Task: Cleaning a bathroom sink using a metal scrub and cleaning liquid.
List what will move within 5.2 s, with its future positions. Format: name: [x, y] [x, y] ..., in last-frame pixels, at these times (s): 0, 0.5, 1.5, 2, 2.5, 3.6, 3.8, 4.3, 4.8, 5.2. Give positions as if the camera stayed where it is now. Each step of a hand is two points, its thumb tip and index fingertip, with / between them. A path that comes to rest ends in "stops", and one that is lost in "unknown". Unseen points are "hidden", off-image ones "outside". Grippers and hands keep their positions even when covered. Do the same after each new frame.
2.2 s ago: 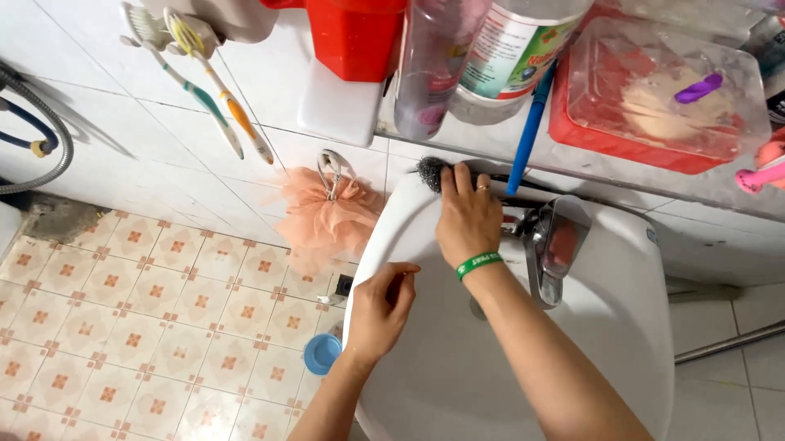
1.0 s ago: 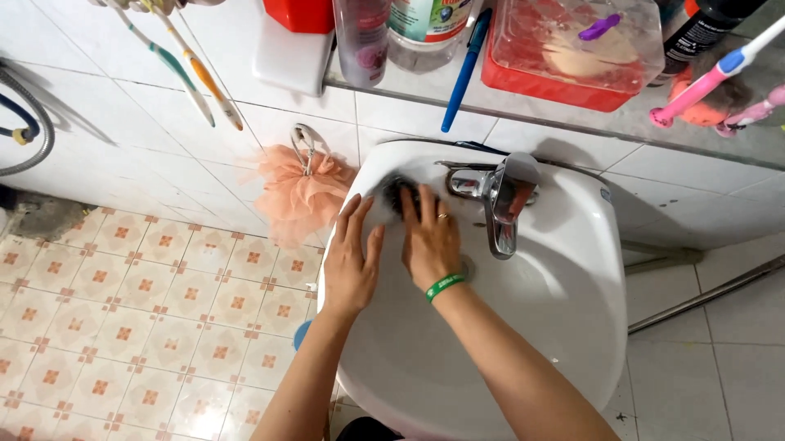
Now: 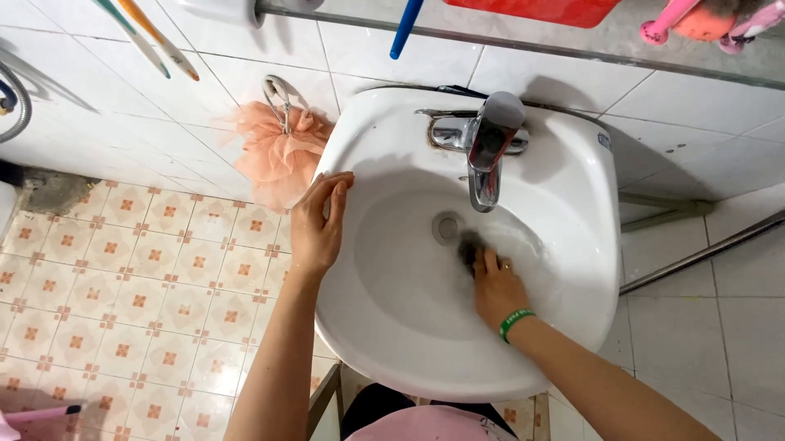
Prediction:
dark steel wool scrubber: [471, 250] [404, 214] [542, 284] [532, 256] [437, 308] [464, 227] [452, 241] [473, 229] [375, 245] [404, 183]
left hand: [341, 182]/[349, 177] [339, 183]/[351, 181] [369, 221]/[373, 195] [355, 287]/[346, 232] [424, 292]/[433, 257] [386, 222]/[405, 209] [390, 224]/[405, 213] [390, 227]/[406, 217] [405, 205]/[409, 192] [382, 180]/[386, 163]
right hand: [482, 286]/[483, 258] [407, 252]/[410, 222] [570, 297]/[548, 280] [561, 275]/[542, 258] [458, 348]/[437, 313] [461, 251]/[467, 235] [445, 269]/[454, 251] [468, 255]/[475, 239] [386, 269]/[376, 244] [417, 206]/[402, 191]

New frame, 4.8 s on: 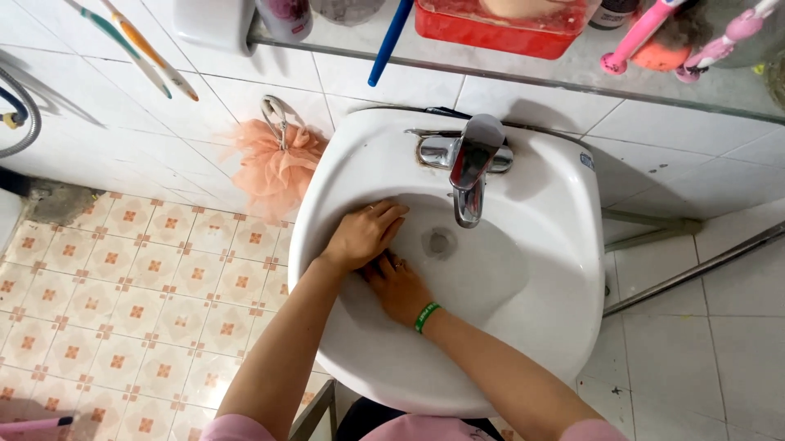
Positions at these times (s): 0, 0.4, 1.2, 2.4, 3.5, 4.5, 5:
dark steel wool scrubber: [372, 262] [400, 202] [416, 182] [430, 182] [423, 164] stops
left hand: [399, 223]/[404, 211] [376, 199]/[380, 183] [378, 193]/[382, 182] [376, 218]/[381, 205] [430, 204]/[424, 170] [442, 207]/[429, 168] [441, 201]/[428, 167]
right hand: [381, 286]/[372, 262] [412, 225]/[398, 209] [421, 223]/[424, 184] [435, 217]/[442, 176] [420, 213]/[431, 172] [406, 220]/[423, 179] [404, 219]/[426, 181]

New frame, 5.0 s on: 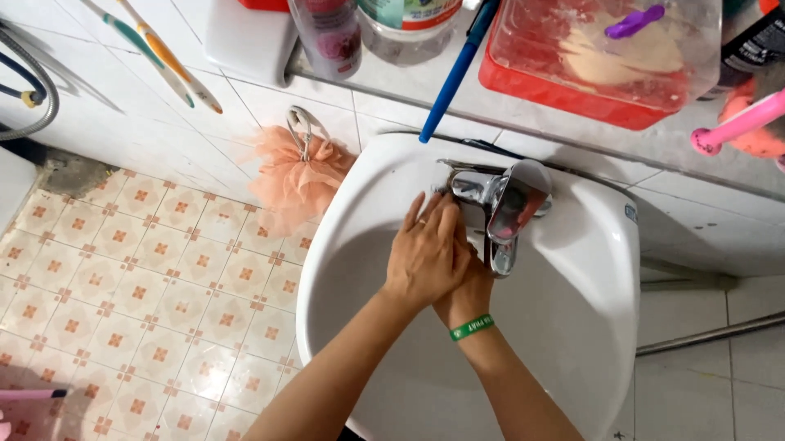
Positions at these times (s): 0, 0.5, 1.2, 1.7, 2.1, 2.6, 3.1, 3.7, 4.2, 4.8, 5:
dark steel wool scrubber: [442, 198] [437, 177] hidden hidden hidden [372, 193] [396, 180] [436, 177] [437, 188] [440, 205] [470, 224]
left hand: [459, 242]/[450, 203] [444, 225]/[446, 172] [443, 204]/[453, 141] [442, 219]/[457, 147] [444, 204]/[458, 134] [400, 241]/[402, 177] [424, 222]/[421, 155] [455, 233]/[467, 158] [455, 236]/[469, 159] [459, 253]/[472, 182] [441, 272]/[464, 213]
right hand: [417, 251]/[445, 214] [413, 246]/[439, 210] [412, 229]/[424, 210] [409, 227]/[419, 207] [409, 219]/[419, 199] [358, 261]/[366, 237] [382, 243]/[395, 218] [410, 242]/[426, 213] [415, 238]/[428, 207] [448, 256]/[451, 219] [487, 273]/[485, 233]

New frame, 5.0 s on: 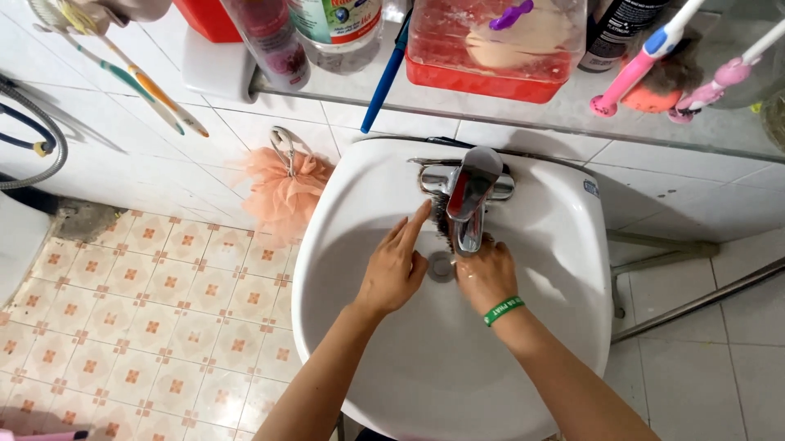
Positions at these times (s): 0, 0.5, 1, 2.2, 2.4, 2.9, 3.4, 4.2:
dark steel wool scrubber: [443, 214] [505, 208] [500, 211] [466, 233] [451, 253] [449, 264] [435, 324] hidden
left hand: [413, 258]/[424, 200] [443, 259]/[449, 234] [453, 261]/[454, 247] [410, 267]/[410, 257] [415, 267]/[414, 258] [421, 283]/[419, 252] [412, 249]/[422, 248] [496, 220]/[500, 197]
right hand: [464, 257]/[456, 220] [502, 256]/[518, 204] [499, 250]/[512, 203] [466, 260]/[469, 218] [452, 261]/[461, 228] [447, 296]/[452, 270] [472, 257]/[457, 254] [569, 213]/[540, 197]

